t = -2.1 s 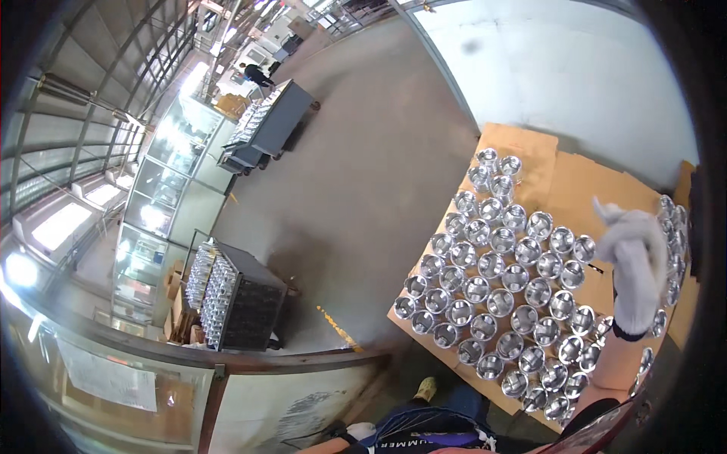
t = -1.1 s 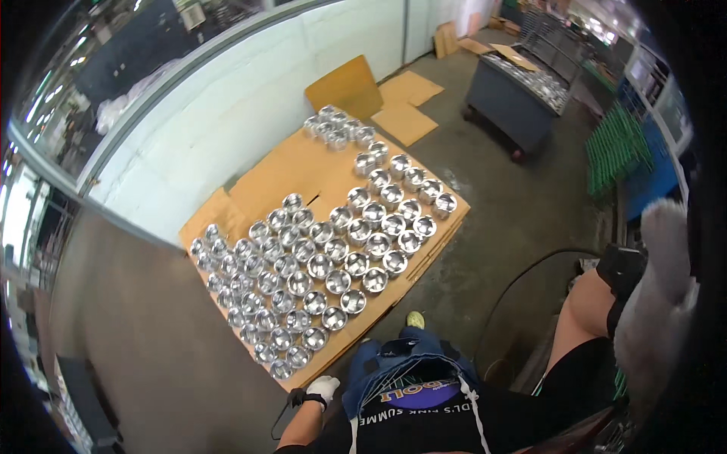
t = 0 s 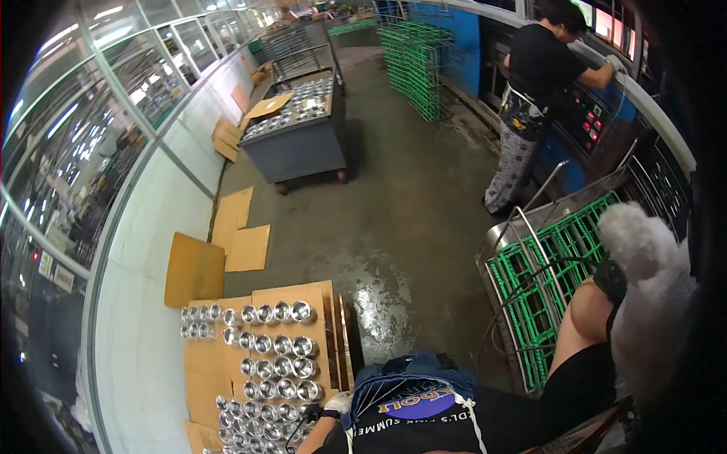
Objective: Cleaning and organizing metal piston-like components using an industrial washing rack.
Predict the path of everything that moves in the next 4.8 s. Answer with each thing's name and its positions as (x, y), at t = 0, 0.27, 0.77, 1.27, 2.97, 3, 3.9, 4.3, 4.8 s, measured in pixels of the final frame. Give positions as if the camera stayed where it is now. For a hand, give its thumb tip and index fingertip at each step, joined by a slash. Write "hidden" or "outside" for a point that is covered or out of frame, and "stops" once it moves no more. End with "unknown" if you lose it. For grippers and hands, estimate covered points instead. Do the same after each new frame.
empty wire basket with green grid: (557, 284) (557, 284) (557, 284) (557, 284) (557, 284) (557, 284) (591, 293) (577, 263) (570, 249)
left hand: (357, 393)/(354, 396) (355, 374)/(351, 378) (333, 301)/(330, 304) (366, 259)/(365, 261) (571, 217)/(584, 208) (577, 217)/(589, 209) (597, 230)/(590, 231) (558, 215)/(557, 222) (528, 186)/(517, 187)
right hand: (584, 313)/(567, 288) (613, 253)/(618, 237) (373, 99)/(369, 70) (445, 95)/(448, 83) (502, 259)/(494, 262) (501, 257)/(495, 260) (496, 274)/(494, 281) (454, 270)/(456, 280) (386, 308)/(392, 311)

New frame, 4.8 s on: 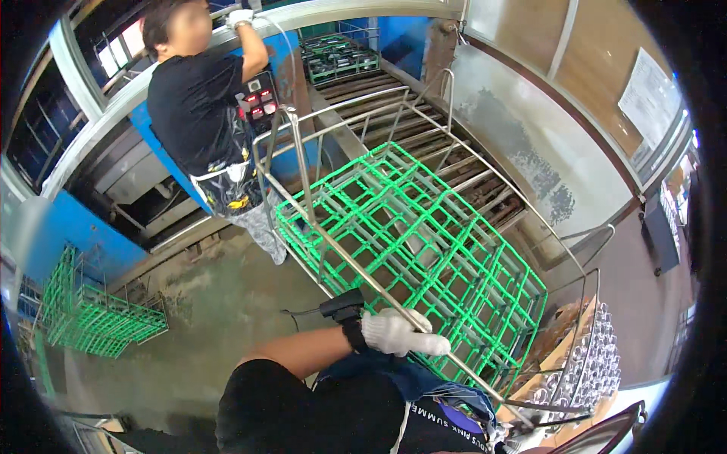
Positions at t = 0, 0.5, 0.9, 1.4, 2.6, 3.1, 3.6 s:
empty wire basket with green grid: (415, 250) (398, 283) (388, 327) (348, 390) (298, 384) (272, 378) (273, 358)
left hand: (444, 347)/(412, 354) (406, 377)/(401, 377) (399, 413)/(379, 411) (351, 396)/(346, 397) (319, 391)/(298, 359) (286, 407)/(280, 384) (200, 375)/(196, 366)
right hand: (560, 412)/(545, 409) (532, 436)/(523, 432) (513, 443)/(508, 436) (492, 412)/(480, 420) (363, 354)/(359, 352) (250, 372)/(260, 350) (373, 381)/(376, 371)

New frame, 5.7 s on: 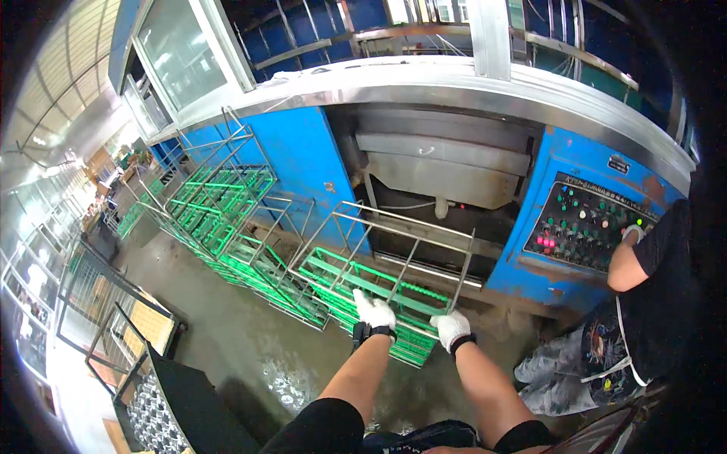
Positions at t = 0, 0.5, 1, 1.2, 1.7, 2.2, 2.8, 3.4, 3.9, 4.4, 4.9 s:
empty wire basket with green grid: (381, 284) (366, 290) (368, 290) (365, 292) (362, 301) (440, 321) stops
left hand: (366, 300)/(350, 294) (355, 299)/(360, 308) (374, 303)/(369, 304) (373, 303)/(366, 303) (376, 307)/(357, 294) (381, 425)/(380, 412) (387, 414)/(385, 409) (442, 429)/(437, 420) (479, 445)/(476, 434) outside outside
right hand: (428, 320)/(437, 319) (425, 328)/(438, 328) (430, 361)/(439, 358) (455, 440)/(463, 435) outside/(482, 453) (481, 444)/(484, 441) outside outside outside outside outside

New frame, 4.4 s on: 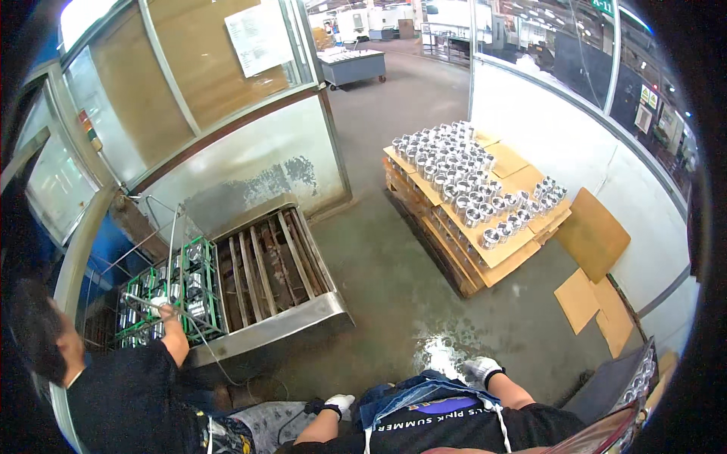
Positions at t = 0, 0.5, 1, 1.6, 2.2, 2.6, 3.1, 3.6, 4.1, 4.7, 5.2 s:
wire basket loaded with pistons: (168, 295) (168, 295) (168, 295) (168, 295) (168, 295) (175, 293) (174, 303) (172, 291) (176, 283) (168, 271) (172, 263)
metal air blow gun: hidden hidden hidden (126, 209) (126, 209) (126, 209) (126, 209) (126, 209) (126, 209) (124, 206) (190, 219)
left hand: (356, 396)/(351, 402) (381, 375)/(372, 382) (400, 300)/(393, 306) (328, 241)/(329, 249) (262, 197)/(249, 214) (230, 206)/(210, 226) (192, 225)/(199, 233) (199, 218)/(202, 220) (215, 218)/(219, 206) (211, 194)/(209, 199) (213, 189)/(201, 196)
right hand: (465, 366)/(469, 374) (491, 373)/(496, 375) (488, 306)/(492, 311) (455, 245)/(458, 253) (444, 221)/(448, 225) (389, 173)/(392, 179) (333, 173)/(333, 176) (233, 186)/(233, 190) (133, 215)/(132, 217) (126, 212)/(125, 218) (196, 213)/(198, 221)

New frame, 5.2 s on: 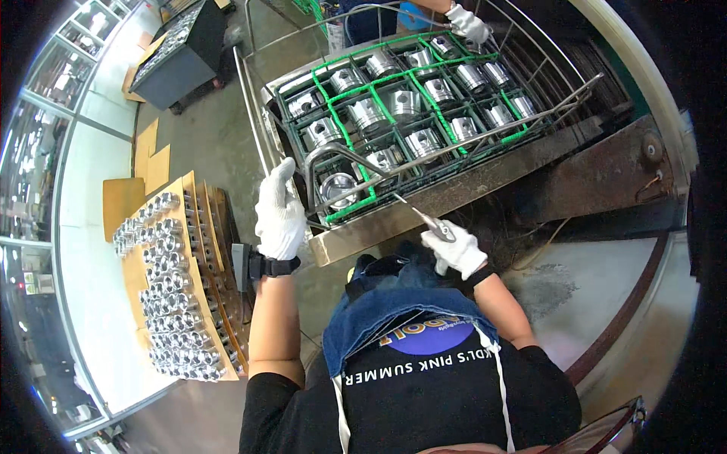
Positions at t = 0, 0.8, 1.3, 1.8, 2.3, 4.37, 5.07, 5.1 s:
wire basket loaded with pistons: (403, 113) (418, 109) (420, 111) (419, 97) stops
metal air blow gun: (437, 227) (509, 192) (539, 174) (469, 207) (465, 222) (439, 211) stops
left hand: (282, 196)/(289, 165) (276, 200)/(277, 168) (268, 208)/(267, 181) (338, 138)/(330, 125) (389, 176)/(379, 177) (354, 108)/(341, 102) (360, 103)/(350, 101) (359, 106)/(350, 101)
right hand: (424, 238)/(428, 235) (497, 197)/(499, 184) (531, 170)/(533, 167) (456, 226)/(458, 224) (447, 238)/(457, 242) (428, 220)/(428, 217) stops

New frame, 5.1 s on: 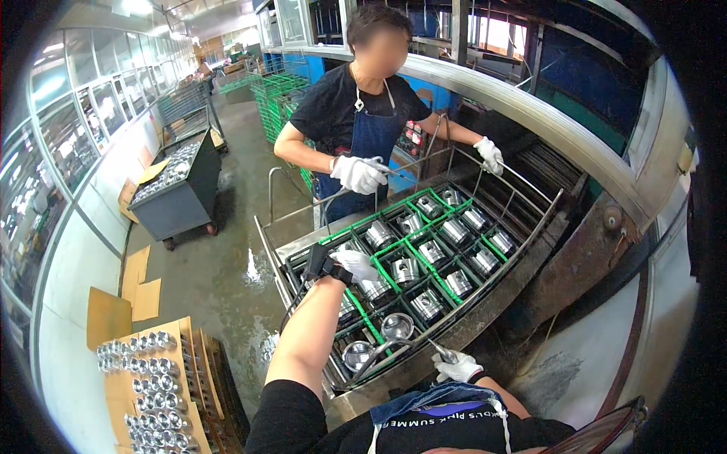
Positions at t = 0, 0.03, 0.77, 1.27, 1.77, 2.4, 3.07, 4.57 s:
left hand: (370, 276)/(359, 273) (370, 278)/(359, 273) (368, 272)/(356, 271) (379, 274)/(366, 273) (362, 277)/(357, 280) (365, 280)/(356, 283) (365, 276)/(354, 279) (347, 279)/(350, 279)

